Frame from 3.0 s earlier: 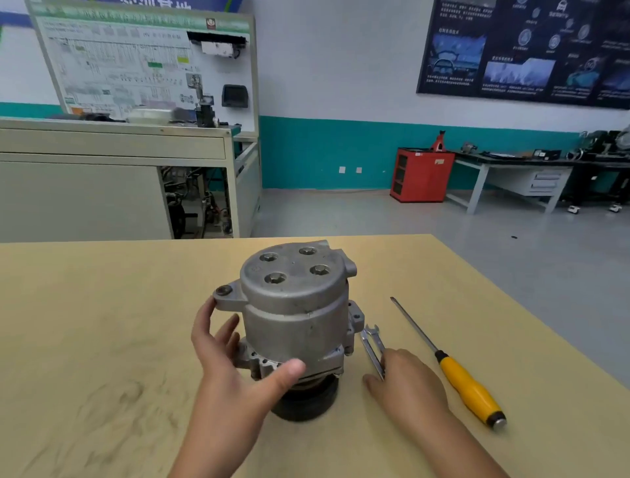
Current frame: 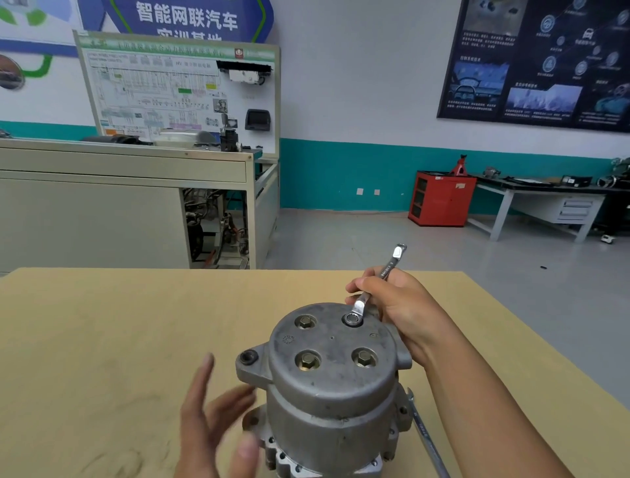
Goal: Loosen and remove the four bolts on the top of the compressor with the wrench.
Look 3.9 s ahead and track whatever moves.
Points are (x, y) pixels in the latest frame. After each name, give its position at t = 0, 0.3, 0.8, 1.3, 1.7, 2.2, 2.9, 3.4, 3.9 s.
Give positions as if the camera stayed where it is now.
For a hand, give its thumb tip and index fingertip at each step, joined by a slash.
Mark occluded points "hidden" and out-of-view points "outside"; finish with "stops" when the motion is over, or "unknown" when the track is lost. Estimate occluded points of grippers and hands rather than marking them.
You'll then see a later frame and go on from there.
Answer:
silver offset ring wrench: (379, 281) (380, 286) (381, 293) (377, 287) (375, 287) (360, 283) (315, 291) (288, 311) (347, 400)
hex-head flange bolt: (352, 319) (352, 319) (352, 319) (352, 319) (352, 319) (363, 332) (367, 344) (362, 354) (380, 415)
gray metal compressor: (331, 404) (331, 404) (331, 404) (339, 410) (339, 412) (340, 409) (328, 410) (332, 418) (334, 415)
left hand: (242, 413)/(216, 344) (292, 254)/(305, 250) (399, 273)/(406, 289) (396, 266)/(401, 273) (392, 264)/(395, 269) (373, 242)/(371, 257) (291, 252)/(303, 262) (253, 281)/(276, 290) (353, 445)/(367, 423)
right hand: (354, 280)/(356, 284) (358, 287)/(363, 286) (357, 289)/(346, 290) (397, 432)/(352, 305) (390, 413)/(353, 301) (401, 415)/(356, 302) (372, 432)/(387, 308) outside/(370, 355) (346, 469)/(365, 355)

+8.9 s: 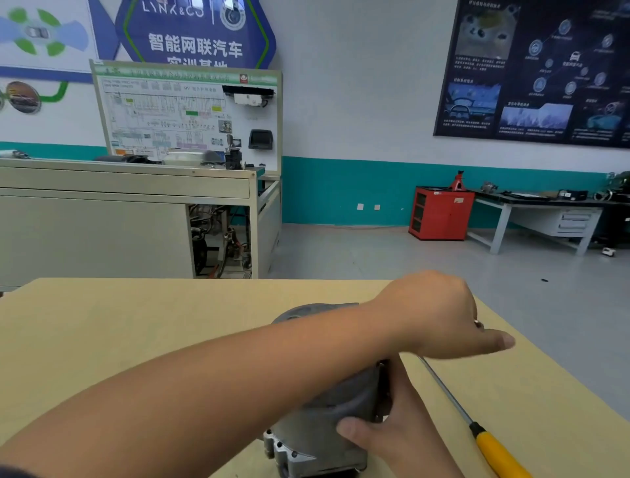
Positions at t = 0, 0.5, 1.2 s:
silver offset ring wrench: hidden (372, 286) (315, 286)
hex-head flange bolt: hidden (336, 321) (351, 319)
left hand: (509, 328)/(444, 335) (413, 249)/(401, 267) (296, 251)/(296, 258)

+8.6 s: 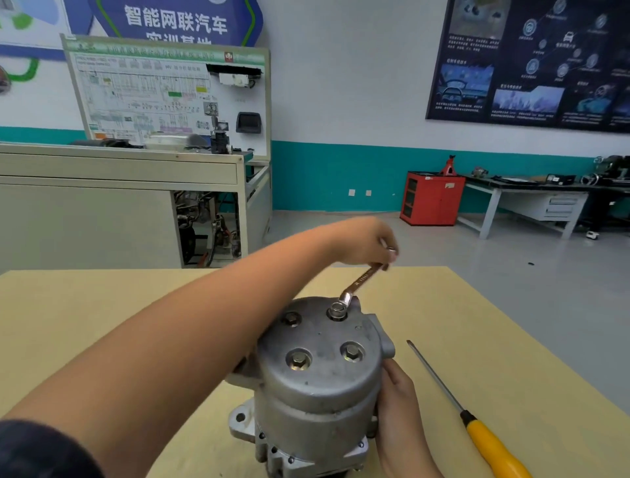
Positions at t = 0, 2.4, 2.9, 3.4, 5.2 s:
silver offset ring wrench: (368, 274) (268, 325) (322, 288) (351, 269) (351, 260)
left hand: (396, 248)/(398, 249) (259, 340)/(265, 333) unknown
right hand: (352, 336)/(330, 332) (367, 360)/(345, 353) unknown

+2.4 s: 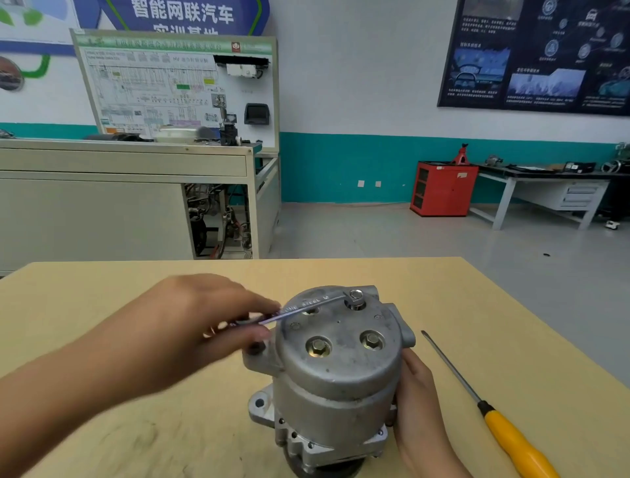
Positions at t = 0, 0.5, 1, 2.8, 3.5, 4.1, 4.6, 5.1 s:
silver offset ring wrench: (285, 314) (337, 279) (365, 259) (365, 250) (296, 318) (365, 287) (403, 271) (394, 260)
hex-head flange bolt: (355, 299) (356, 300) (357, 300) (358, 298) (360, 284) (362, 295) stops

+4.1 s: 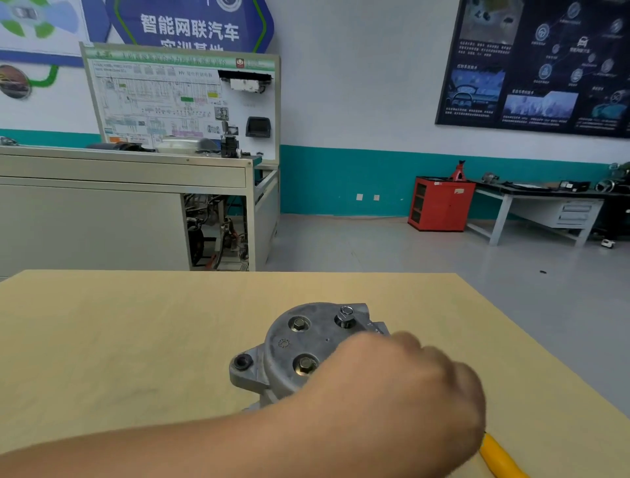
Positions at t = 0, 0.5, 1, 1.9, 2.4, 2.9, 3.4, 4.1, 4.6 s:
silver offset ring wrench: (354, 305) (393, 288) (384, 278) (423, 275) (429, 293) (403, 304) (431, 319) (414, 320) (390, 302)
hex-head flange bolt: (345, 315) (345, 315) (347, 315) (352, 315) (334, 290) (156, 424) (157, 430) stops
left hand: (400, 417)/(386, 387) (416, 284)/(385, 287) (377, 273)/(356, 280) (353, 318)/(358, 314) (337, 281)/(344, 279) (173, 394)/(178, 405) (170, 391)/(176, 383) (353, 435)/(332, 344) (337, 410)/(313, 334)

